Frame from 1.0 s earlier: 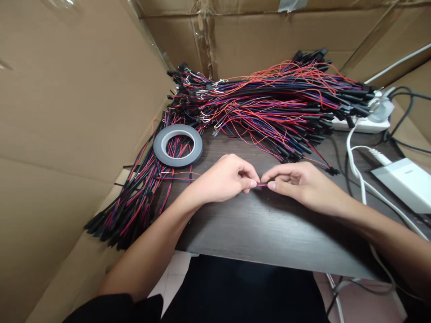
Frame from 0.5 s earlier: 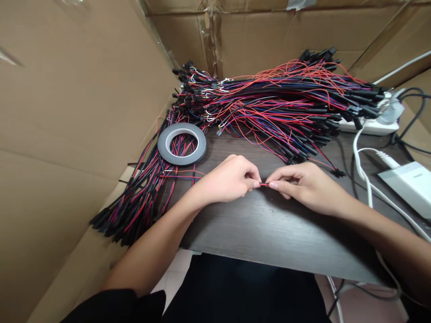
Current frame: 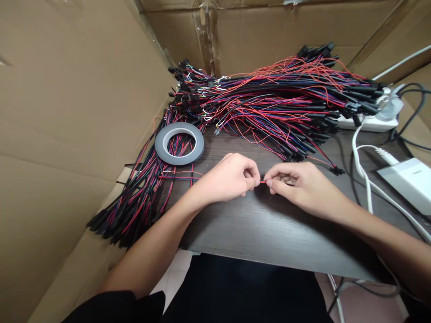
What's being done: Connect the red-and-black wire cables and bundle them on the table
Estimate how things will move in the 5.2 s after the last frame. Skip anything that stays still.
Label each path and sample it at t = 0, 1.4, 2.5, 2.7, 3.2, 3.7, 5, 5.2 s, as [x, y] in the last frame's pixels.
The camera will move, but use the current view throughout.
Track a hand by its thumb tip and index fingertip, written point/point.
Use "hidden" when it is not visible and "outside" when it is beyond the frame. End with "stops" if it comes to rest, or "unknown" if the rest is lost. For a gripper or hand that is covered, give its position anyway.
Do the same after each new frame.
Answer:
right hand: [268, 183]/[265, 189] [268, 185]/[272, 188] [268, 187]/[272, 192] [269, 188]/[270, 194] [282, 191]/[283, 193] [289, 194]/[284, 192] [273, 186]/[277, 193] [272, 186]/[276, 194]

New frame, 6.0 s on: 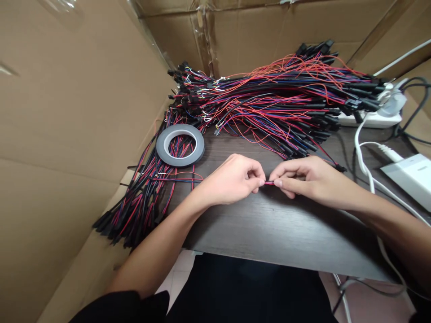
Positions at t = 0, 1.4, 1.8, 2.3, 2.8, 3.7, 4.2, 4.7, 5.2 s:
left hand: [260, 182]/[264, 189] [255, 186]/[268, 183] [256, 185]/[268, 186] [254, 192]/[270, 198] [254, 191]/[272, 195] [257, 187]/[269, 187] [257, 186]/[269, 188] [258, 192]/[270, 196] [257, 190]/[269, 194]
right hand: [270, 182]/[270, 191] [267, 184]/[267, 190] [273, 181]/[275, 188] [277, 179]/[275, 187] [281, 183]/[282, 188] [282, 183]/[283, 183] [280, 181]/[281, 181] [288, 183]/[287, 183] [301, 186]/[290, 181]

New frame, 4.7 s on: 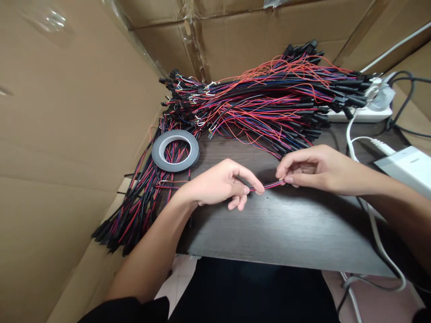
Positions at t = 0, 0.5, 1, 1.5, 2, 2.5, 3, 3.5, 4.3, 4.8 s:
red, black and blue wire cable: [254, 189] [263, 186] [263, 190] [258, 195] [256, 196] [257, 198] [254, 186] [251, 184] [246, 170] [255, 168]
small piece of black tape: hidden hidden hidden hidden hidden hidden hidden hidden [242, 211] [262, 175]
left hand: [252, 193]/[265, 197] [251, 191]/[264, 195] [249, 195]/[261, 201] [249, 203]/[272, 202] [249, 207]/[276, 202] [252, 209]/[282, 199] [249, 202]/[278, 185] [247, 197]/[274, 176] [243, 183]/[265, 161] [259, 181]/[278, 158]
right hand: [282, 183]/[281, 183] [294, 186]/[285, 181] [307, 195]/[304, 192] [312, 197]/[309, 194] [309, 196]/[307, 193] [307, 190]/[306, 192] [293, 166]/[291, 171] [237, 273]/[223, 270] [246, 211]/[239, 217] [263, 177]/[273, 150]

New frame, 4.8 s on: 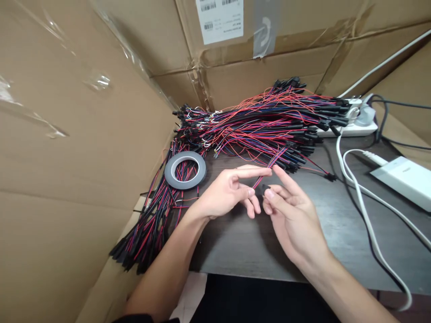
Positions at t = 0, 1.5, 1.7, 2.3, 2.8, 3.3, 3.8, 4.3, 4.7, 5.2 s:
red, black and blue wire cable: [258, 183] [255, 184] [255, 184] [255, 184] [255, 183] [255, 184] [254, 184] [254, 184] [257, 191] [256, 199]
small piece of black tape: [265, 188] [256, 184] [256, 183] [256, 182] [256, 180] [256, 181] [256, 181] [256, 180] [257, 191] [259, 198]
left hand: [263, 195]/[278, 174] [261, 194]/[276, 175] [260, 194]/[275, 174] [261, 195]/[275, 174] [259, 195]/[274, 173] [259, 195]/[275, 174] [257, 196]/[274, 174] [261, 195]/[274, 172] [256, 206]/[276, 187] [255, 212]/[279, 194]
right hand: [266, 190]/[273, 166] [254, 183]/[268, 174] [255, 182]/[269, 173] [254, 181]/[269, 175] [256, 180]/[273, 173] [256, 180]/[272, 173] [255, 179]/[270, 173] [252, 179]/[263, 173] [280, 163]/[277, 161] [271, 194]/[272, 200]

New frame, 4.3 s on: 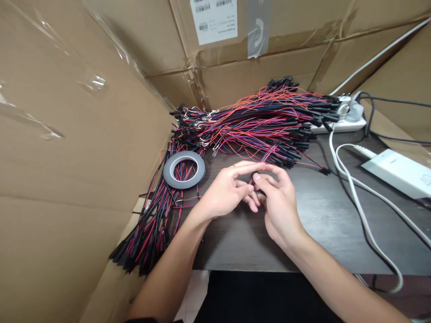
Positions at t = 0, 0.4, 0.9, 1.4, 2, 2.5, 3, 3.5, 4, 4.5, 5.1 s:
red, black and blue wire cable: [253, 180] [256, 187] [256, 195] [256, 189] [256, 181] [261, 180] [258, 177] [257, 176] [259, 177] [259, 180] [254, 177]
small piece of black tape: [255, 177] [256, 187] [258, 194] [257, 188] [257, 181] [262, 180] [259, 177] [257, 176] [259, 176] [259, 180] [253, 177]
left hand: [260, 190]/[272, 168] [256, 201]/[274, 182] [255, 208]/[278, 189] [253, 197]/[262, 183] [250, 187]/[258, 183] [263, 182]/[259, 184] [259, 178]/[256, 184] [257, 176]/[254, 184] [263, 178]/[253, 187] [263, 182]/[259, 187] [253, 180]/[256, 183]
right hand: [251, 176]/[261, 170] [277, 159]/[274, 157] [270, 189]/[271, 195] [265, 185]/[266, 192] [262, 179]/[266, 186] [263, 177]/[267, 186] [261, 175]/[268, 184] [260, 177]/[267, 182] [259, 177]/[271, 183] [261, 176]/[273, 185] [255, 179]/[257, 181]

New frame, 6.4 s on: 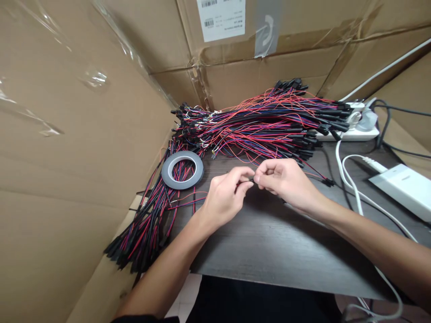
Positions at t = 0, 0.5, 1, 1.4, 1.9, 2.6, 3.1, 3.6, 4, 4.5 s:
red, black and blue wire cable: [253, 179] [257, 181] [253, 178] [251, 179] [254, 183] [252, 190] [251, 187] [253, 184] [253, 184] [257, 186]
small piece of black tape: [252, 179] [257, 181] [253, 178] [251, 179] [254, 183] [252, 190] [251, 187] [253, 184] [253, 184] [257, 186]
left hand: [249, 183]/[254, 178] [246, 183]/[258, 182] [248, 180]/[254, 180] [247, 180]/[252, 179] [249, 184]/[251, 193] [254, 192]/[251, 198] [253, 189]/[251, 193] [250, 187]/[253, 190] [250, 185]/[254, 189] [252, 185]/[253, 197]
right hand: [254, 180]/[258, 184] [255, 181]/[257, 183] [256, 179]/[257, 180] [257, 178]/[253, 184] [261, 183]/[257, 190] [261, 188]/[258, 195] [253, 186]/[258, 192] [257, 184]/[256, 187] [257, 185]/[256, 190] [259, 190]/[256, 191]

